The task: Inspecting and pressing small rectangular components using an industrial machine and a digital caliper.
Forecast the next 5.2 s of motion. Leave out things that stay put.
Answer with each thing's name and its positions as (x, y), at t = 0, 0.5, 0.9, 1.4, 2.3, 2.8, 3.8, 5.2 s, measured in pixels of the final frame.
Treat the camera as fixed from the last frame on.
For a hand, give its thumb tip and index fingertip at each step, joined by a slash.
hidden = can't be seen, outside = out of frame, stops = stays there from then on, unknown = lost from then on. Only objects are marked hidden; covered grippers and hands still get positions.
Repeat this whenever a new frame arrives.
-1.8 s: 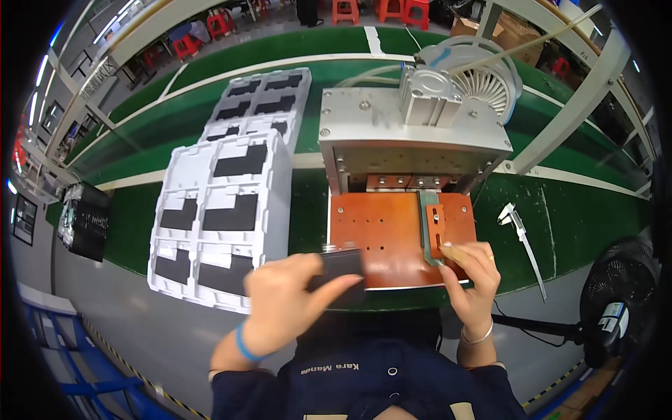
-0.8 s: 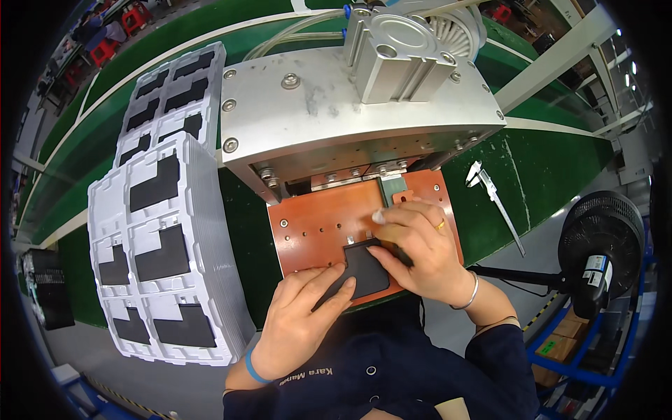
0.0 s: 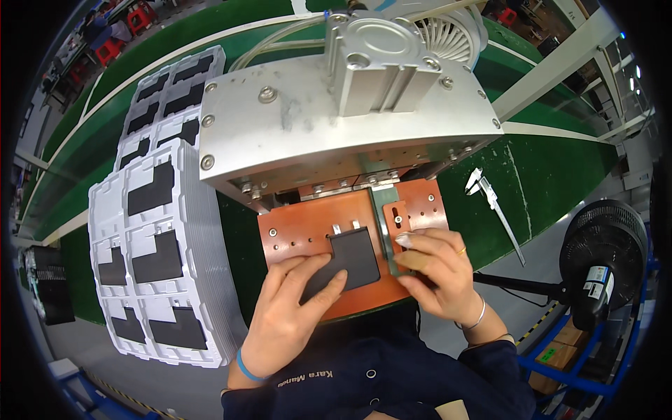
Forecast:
black L-shaped battery cell: (349, 262) (342, 233) (342, 239) (344, 248) (346, 230) (114, 230) (104, 216) (104, 216)
black L-shaped battery cell: (152, 191) (152, 191) (152, 191) (152, 191) (152, 191) (152, 191) (148, 186) (348, 275)
left hand: (323, 302)/(339, 275) (324, 270)/(340, 238) (328, 271)/(341, 241) (331, 268)/(344, 245) (331, 265)/(338, 247) (112, 259)/(107, 241) (158, 198)/(140, 194) (328, 311)/(339, 286)
right hand: (400, 276)/(399, 256) (383, 291)/(372, 252) (379, 296)/(368, 257) (378, 297)/(369, 261) (415, 258)/(421, 222) (420, 247)/(425, 219) (412, 242)/(421, 217) (380, 258)/(378, 249)

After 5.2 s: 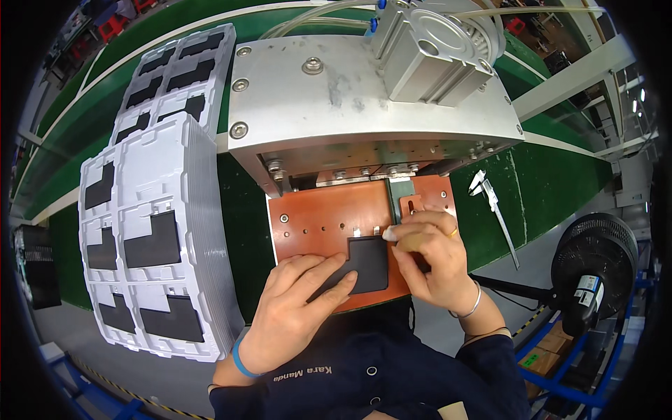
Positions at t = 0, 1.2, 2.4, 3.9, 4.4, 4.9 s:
black L-shaped battery cell: (360, 267) (360, 216) (363, 219) (151, 163) (149, 170) (149, 170)
left hand: (335, 303)/(349, 278) (339, 256)/(353, 229) (342, 258)/(356, 231) (146, 190)/(149, 166) (158, 236)/(137, 227) (170, 236)/(140, 236)
right hand: (391, 251)/(392, 242) (388, 284)/(387, 250) (395, 289)/(399, 266) (405, 255)/(417, 231) (403, 256)/(414, 233) (415, 254)/(426, 237)

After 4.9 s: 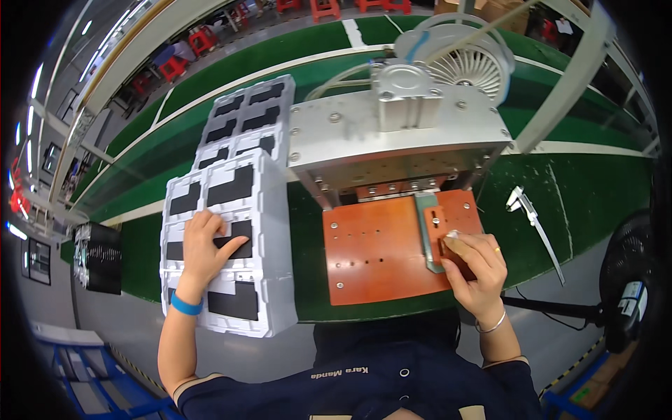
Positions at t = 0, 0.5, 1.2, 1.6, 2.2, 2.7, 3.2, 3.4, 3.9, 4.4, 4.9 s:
black L-shaped battery cell: (236, 240) (231, 263) (400, 273) (400, 271) (396, 263) (395, 230) (397, 229) (397, 234) (399, 232) (395, 230) (397, 223)
left hand: (244, 240)/(219, 237) (243, 259)/(208, 276) (390, 304)/(392, 278) (382, 305)/(395, 285) (378, 299)/(390, 278) (384, 264)/(392, 240) (385, 260)/(391, 238) (388, 260)/(393, 238) (385, 261)/(393, 238) (385, 259)/(391, 239) (386, 253)/(385, 243)
right hand: (443, 260)/(450, 243) (470, 264)/(478, 246) (413, 262)/(405, 250) (419, 252)/(416, 239) (444, 250)/(445, 236) (422, 283)/(418, 254) (417, 289)/(415, 260) (415, 292)/(414, 263) (441, 280)/(451, 256) (409, 295)/(409, 259) (416, 289)/(423, 250)

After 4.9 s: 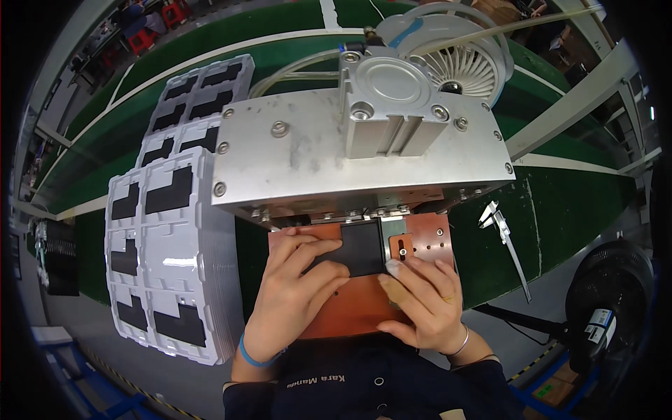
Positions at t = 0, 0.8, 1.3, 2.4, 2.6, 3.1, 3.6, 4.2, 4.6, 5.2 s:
black L-shaped battery cell: (355, 250) (169, 258) stops
black L-shaped battery cell: (125, 258) (125, 258) (134, 256) (346, 298) (346, 303) (346, 299) (352, 258) (351, 258) (352, 262) (355, 250)
left hand: (341, 282)/(339, 272) (169, 255)/(164, 245) (130, 243)/(124, 249) (337, 334)/(331, 307) (327, 332)/(332, 310) (320, 330)/(334, 312) (333, 292)/(344, 272) (335, 291)/(346, 268) stops
right hand: (373, 320)/(383, 279) (401, 286)/(407, 262) (403, 287)/(407, 265) (366, 290)/(355, 277) (363, 293)/(348, 276) (392, 289)/(386, 273) (382, 306)/(379, 281) (372, 316)/(372, 284) (372, 315)/(372, 284) (377, 308)/(376, 277)

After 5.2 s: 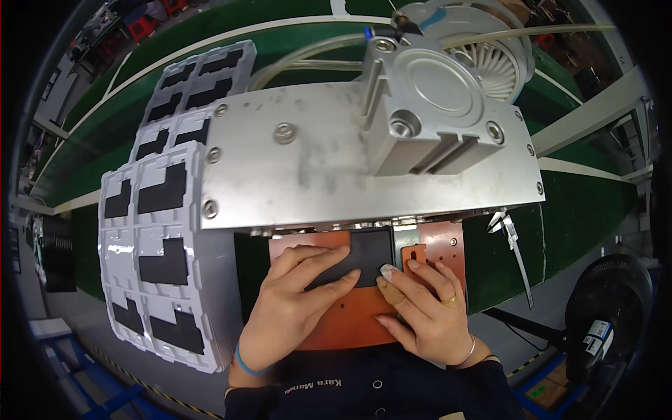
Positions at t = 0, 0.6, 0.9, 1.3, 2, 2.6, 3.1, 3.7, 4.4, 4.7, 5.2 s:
black L-shaped battery cell: (362, 258) (116, 291) (108, 258) (122, 257) (117, 263) stops
black L-shaped battery cell: (127, 316) (127, 316) (127, 316) (127, 316) (130, 315) (340, 354) (349, 316) (349, 316) (357, 263) (357, 266) (356, 278)
left hand: (340, 297)/(355, 274) (132, 308)/(127, 295) (115, 273)/(112, 259) (122, 268)/(115, 249) (127, 295)/(115, 302) (314, 313)/(293, 318) (330, 342)/(333, 318) (321, 346)/(338, 326) (334, 299)/(351, 275) (337, 298)/(352, 274) (338, 302)/(354, 280)
right hand: (383, 317)/(383, 286) (470, 271)/(483, 267) (486, 272)/(494, 266) (494, 264)/(502, 246) (480, 270)/(494, 252) (505, 260)/(491, 257) (377, 311)/(372, 299) (371, 293)/(367, 268) (388, 324)/(387, 293) (381, 327)/(381, 293) (378, 329)/(380, 301)

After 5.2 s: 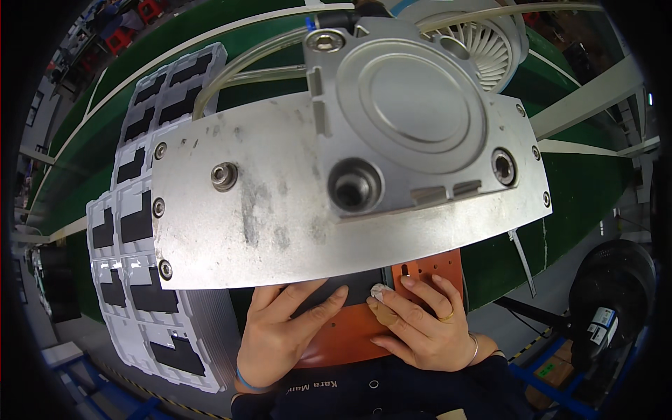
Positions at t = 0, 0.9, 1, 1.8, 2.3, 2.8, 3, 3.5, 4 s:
black L-shaped battery cell: (349, 290) (357, 358) (339, 373) (145, 330) (131, 342) stops
black L-shaped battery cell: (177, 357) (177, 357) (177, 357) (177, 357) (186, 352) (313, 358) (342, 333) stops
left hand: (331, 314)/(346, 293) (307, 392)/(327, 394) (300, 397)/(310, 408) (135, 336)/(129, 326) (199, 346)/(168, 339) (318, 361)/(262, 363) (336, 329)/(296, 324) (328, 353)/(332, 333) (327, 354)/(333, 336)
right hand: (376, 337)/(375, 310) (352, 376)/(354, 359) (335, 386)/(338, 379) (288, 376)/(275, 363) (323, 393)/(314, 382) (410, 319)/(417, 311) (377, 329)/(378, 319) (363, 307)/(357, 295) (385, 309)/(373, 305)

